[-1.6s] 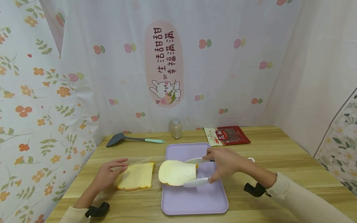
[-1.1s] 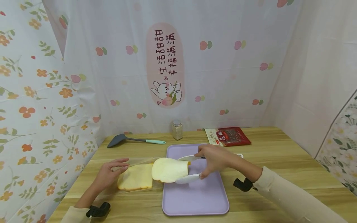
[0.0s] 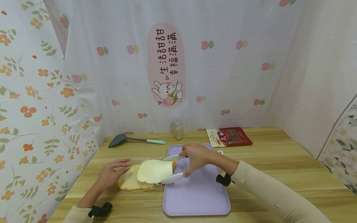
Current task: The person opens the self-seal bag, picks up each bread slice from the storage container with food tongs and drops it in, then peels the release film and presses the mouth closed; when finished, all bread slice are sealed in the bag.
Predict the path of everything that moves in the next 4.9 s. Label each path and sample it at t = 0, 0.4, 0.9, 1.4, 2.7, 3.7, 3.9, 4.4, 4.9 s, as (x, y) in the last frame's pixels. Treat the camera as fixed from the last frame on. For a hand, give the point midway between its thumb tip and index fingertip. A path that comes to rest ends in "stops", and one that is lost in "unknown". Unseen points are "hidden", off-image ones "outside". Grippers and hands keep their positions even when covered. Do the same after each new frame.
white-tipped metal food tongs: (186, 165) (183, 165) (178, 164) (171, 164) (164, 164) (163, 167) (163, 167) (165, 167) (171, 167)
white bread slice with yellow crust: (155, 171) (152, 171) (147, 172) (141, 173) (136, 173) stops
right hand: (182, 167) (179, 166) (174, 166) (167, 166) (161, 166) (162, 168) (162, 168) (163, 169) (169, 169)

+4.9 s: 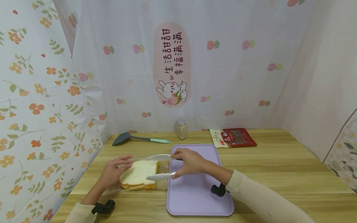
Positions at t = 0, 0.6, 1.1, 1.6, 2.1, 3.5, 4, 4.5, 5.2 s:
white-tipped metal food tongs: (175, 166) (189, 167) (201, 168) (212, 170) (226, 170) (260, 172) (263, 172) stops
left hand: (134, 165) (134, 165) (134, 166) (135, 167) (135, 168) (136, 170) (135, 170) (136, 171) (143, 161)
right hand: (172, 168) (186, 168) (197, 169) (209, 171) (223, 172) (255, 172) (257, 173) (258, 173) (209, 182)

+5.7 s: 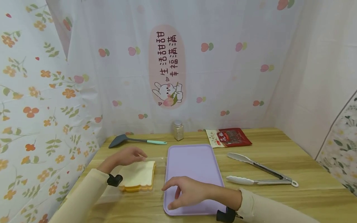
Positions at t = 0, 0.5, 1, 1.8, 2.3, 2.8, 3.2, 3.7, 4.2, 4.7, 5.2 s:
white bread slice with yellow crust: (137, 175) (137, 175) (136, 175) (132, 180) (133, 182) (132, 184) stops
white bread slice with yellow crust: (137, 189) (137, 189) (135, 190) (130, 197) (130, 199) stops
clear self-seal plastic bag: (134, 177) (135, 177) (133, 178) (128, 186) (129, 188) (128, 190) stops
thin clear release film strip: hidden hidden hidden (159, 181) (160, 185) (159, 187) (158, 191) stops
left hand: (147, 160) (152, 162) (147, 162) (152, 163) (155, 166) (154, 168) (157, 167) stops
right hand: (167, 201) (158, 207) (156, 209) (150, 217) outside unknown

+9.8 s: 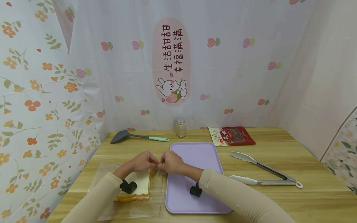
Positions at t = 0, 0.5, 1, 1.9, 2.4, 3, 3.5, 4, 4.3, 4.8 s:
thin clear release film strip: (161, 189) (161, 189) (161, 189) (160, 188) (159, 188) (166, 199) (176, 213) (205, 200) (221, 194) (245, 184)
left hand: (160, 167) (159, 166) (157, 164) stops
right hand: (162, 168) (163, 166) (165, 165) (169, 178) (174, 185) (181, 207) (196, 222) outside (248, 214) (249, 176)

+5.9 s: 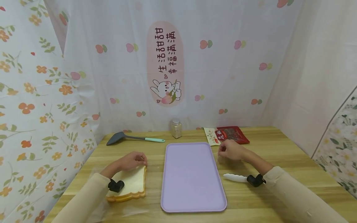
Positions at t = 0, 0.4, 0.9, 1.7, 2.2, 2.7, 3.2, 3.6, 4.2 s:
white bread slice with yellow crust: (129, 182) (129, 182) (129, 182) (129, 182) (129, 181) (131, 182) (148, 182) (166, 167) (185, 161)
white bread slice with yellow crust: (127, 198) (127, 198) (127, 198) (127, 198) (127, 198) (134, 199) (153, 172) (170, 149) (176, 145)
clear self-seal plastic bag: (125, 189) (125, 189) (125, 189) (125, 189) (125, 188) (127, 189) (145, 190) (163, 179) (182, 167)
left hand: (148, 164) (148, 166) (148, 167) (148, 165) (148, 163) (147, 158) (146, 155) (149, 144) (159, 129)
right hand: (221, 155) (219, 151) (198, 167) (153, 212) (145, 217) (153, 211) (175, 182) (190, 158) (214, 127)

